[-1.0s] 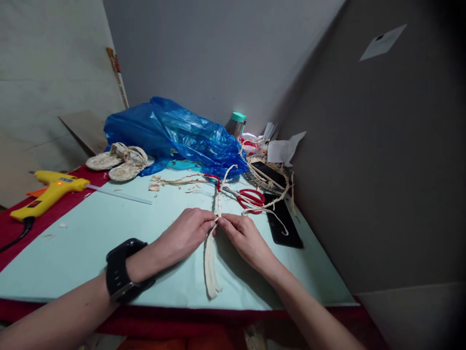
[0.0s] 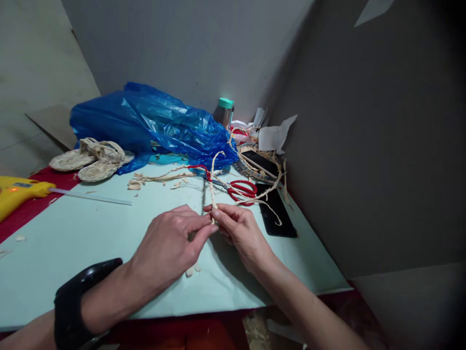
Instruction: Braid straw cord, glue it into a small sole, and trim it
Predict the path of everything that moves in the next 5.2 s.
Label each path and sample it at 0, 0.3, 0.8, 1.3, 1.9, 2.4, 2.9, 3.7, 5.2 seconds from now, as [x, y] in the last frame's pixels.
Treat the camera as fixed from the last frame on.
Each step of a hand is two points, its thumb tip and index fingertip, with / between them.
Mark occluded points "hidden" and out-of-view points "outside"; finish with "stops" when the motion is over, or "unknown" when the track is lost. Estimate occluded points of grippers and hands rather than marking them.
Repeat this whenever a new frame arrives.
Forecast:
left hand: [213, 227]/[214, 236] [207, 208]/[208, 211] [212, 217]/[209, 222] [209, 225]/[205, 235] [215, 226]/[211, 234] [209, 224]/[208, 237] [209, 260]/[209, 277] [212, 223]/[208, 224] [200, 233]/[198, 247]
right hand: [210, 210]/[203, 215] [218, 207]/[210, 216] [209, 225]/[212, 244] [224, 240]/[212, 248] [229, 233]/[225, 240] [207, 214]/[215, 232] [206, 220]/[197, 224] [211, 229]/[207, 235] [207, 227]/[209, 250]

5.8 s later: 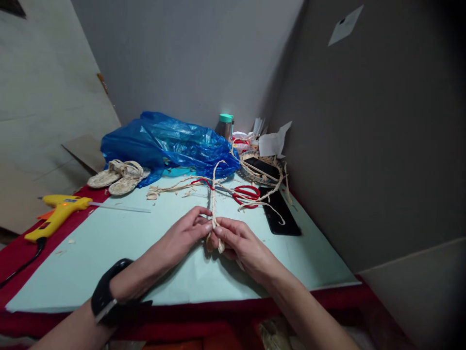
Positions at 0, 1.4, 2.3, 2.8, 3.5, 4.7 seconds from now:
left hand: [217, 220]/[214, 222] [218, 233]/[209, 239] [215, 231]/[211, 241] [211, 248]/[218, 252] [223, 230]/[222, 231] [217, 235]/[215, 241]
right hand: [213, 225]/[215, 241] [227, 241]/[221, 248] [209, 229]/[212, 245] [213, 229]/[210, 245] [214, 229]/[212, 242] [217, 245]/[213, 233]

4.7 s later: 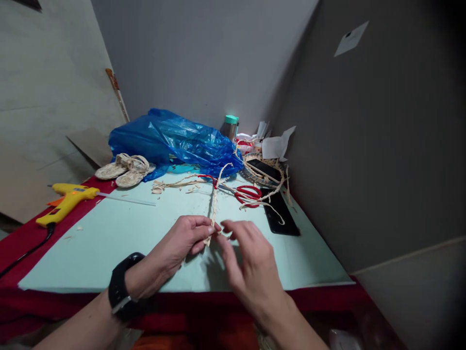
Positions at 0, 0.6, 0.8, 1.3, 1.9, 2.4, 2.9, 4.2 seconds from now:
left hand: [221, 229]/[217, 235] [207, 231]/[210, 237] [206, 239]/[212, 246] [218, 242]/[217, 247] [219, 234]/[215, 240] [218, 237]/[214, 247] [215, 236]/[214, 238] [203, 235]/[207, 244]
right hand: [221, 238]/[216, 227] [213, 228]/[217, 237] [214, 228]/[217, 238] [219, 227]/[220, 233] [221, 240]/[219, 250] [219, 243]/[213, 253] [219, 253]/[208, 237] [210, 231]/[207, 247]

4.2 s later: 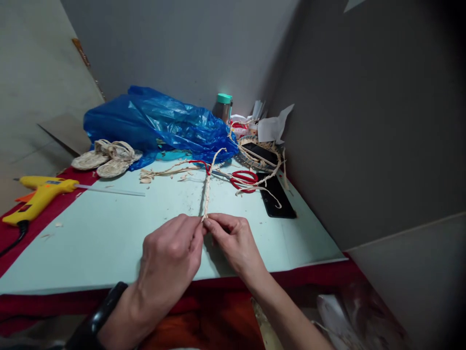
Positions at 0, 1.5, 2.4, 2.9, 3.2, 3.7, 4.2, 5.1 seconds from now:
braided straw cord: [207, 191] [211, 195] [207, 188] [200, 186] [200, 190] [202, 179] [211, 180] [221, 177]
red string: [205, 166] [205, 166] [205, 166] [205, 166] [201, 167] [215, 162] [212, 156] [212, 163]
left hand: [198, 225]/[203, 232] [217, 228]/[211, 233] [215, 222]/[208, 227] [195, 216]/[194, 228] [185, 208]/[189, 232] [180, 202]/[177, 219] [195, 205]/[194, 222] unknown
right hand: [205, 220]/[203, 236] [220, 240]/[208, 228] [204, 256]/[196, 239] [223, 176]/[216, 177] [200, 172]/[203, 166] [211, 162]/[212, 166] [215, 157]/[216, 154] [220, 162]/[218, 167]

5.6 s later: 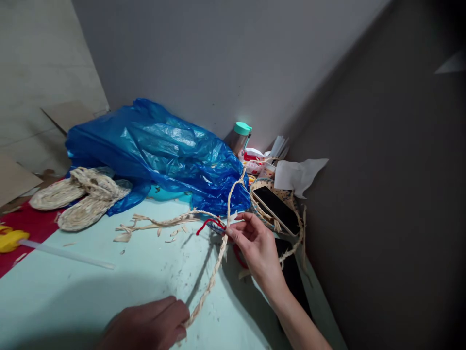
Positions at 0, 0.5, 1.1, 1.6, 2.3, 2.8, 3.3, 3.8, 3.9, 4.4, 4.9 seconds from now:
braided straw cord: [221, 255] [217, 247] [211, 254] [212, 232] [212, 242] [209, 251] [208, 252] [207, 253] [208, 252] [214, 235] [214, 235]
right hand: [228, 226]/[234, 220] [233, 228]/[230, 215] [228, 235]/[219, 231] [220, 235]/[222, 224] [221, 233]/[224, 233] [224, 239]/[224, 243] [219, 244]/[216, 249] [221, 242]/[212, 242] [222, 240]/[213, 238] [223, 247]/[217, 242] [224, 243]/[221, 238]

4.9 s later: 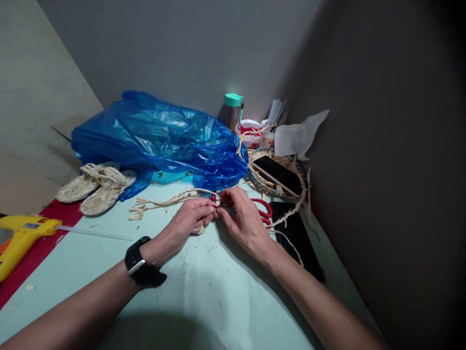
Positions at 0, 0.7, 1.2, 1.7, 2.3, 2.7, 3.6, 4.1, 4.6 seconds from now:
braided straw cord: [215, 203] [215, 199] [212, 201] [231, 212] [212, 190] [203, 208] [220, 222] [184, 192] [119, 210]
red string: [214, 197] [217, 197] [217, 200] [219, 207] [225, 198] [217, 221] [216, 206] [218, 222] [218, 222]
red-handled scissors: [258, 211] [258, 211] [258, 211] [258, 211] [258, 211] [258, 211] [258, 211] [258, 211] [240, 211]
left hand: [217, 204]/[217, 211] [217, 204]/[217, 207] [219, 204]/[219, 203] [219, 214]/[223, 216] [212, 195]/[209, 199] [202, 210]/[197, 222] [210, 239]/[214, 243] [184, 204]/[185, 212] [124, 222]/[127, 214]
right hand: [224, 209]/[220, 204] [226, 208]/[219, 206] [228, 210]/[228, 209] [229, 194]/[232, 192] [236, 215]/[229, 217] [217, 210]/[212, 209] [216, 232]/[225, 246] [252, 213]/[244, 213] [257, 214]/[249, 209]

